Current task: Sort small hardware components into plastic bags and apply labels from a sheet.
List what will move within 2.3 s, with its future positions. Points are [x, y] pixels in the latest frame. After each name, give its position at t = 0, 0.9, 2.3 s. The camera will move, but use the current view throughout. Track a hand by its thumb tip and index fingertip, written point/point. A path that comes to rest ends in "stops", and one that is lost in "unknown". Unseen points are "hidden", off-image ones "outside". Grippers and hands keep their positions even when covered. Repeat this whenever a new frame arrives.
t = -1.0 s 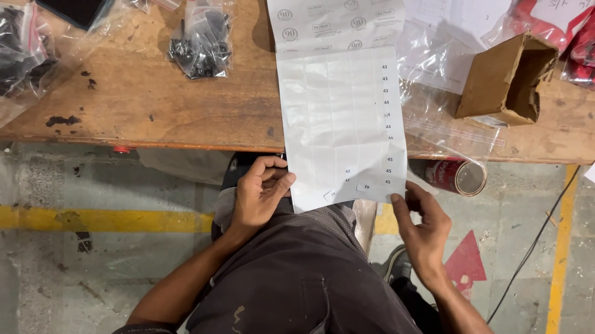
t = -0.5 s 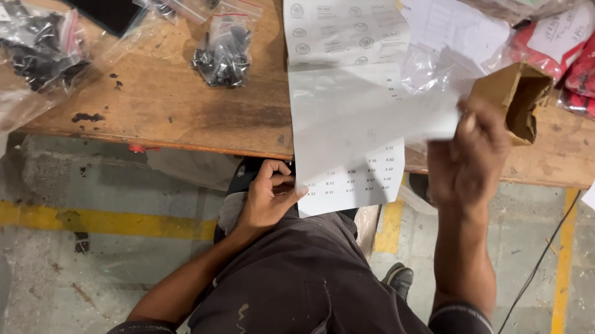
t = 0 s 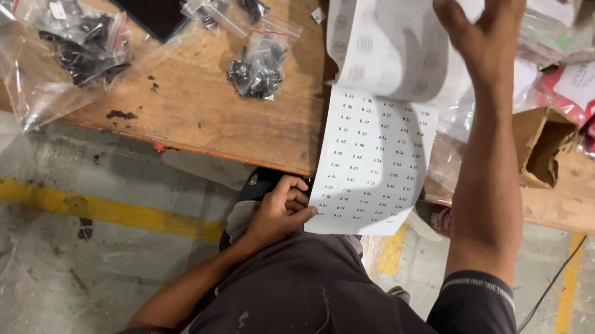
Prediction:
white numbered label sheets: [377, 125] [374, 127] [440, 206]
left hand: [314, 209]/[303, 187] [339, 116]/[326, 77] [412, 195]/[402, 166]

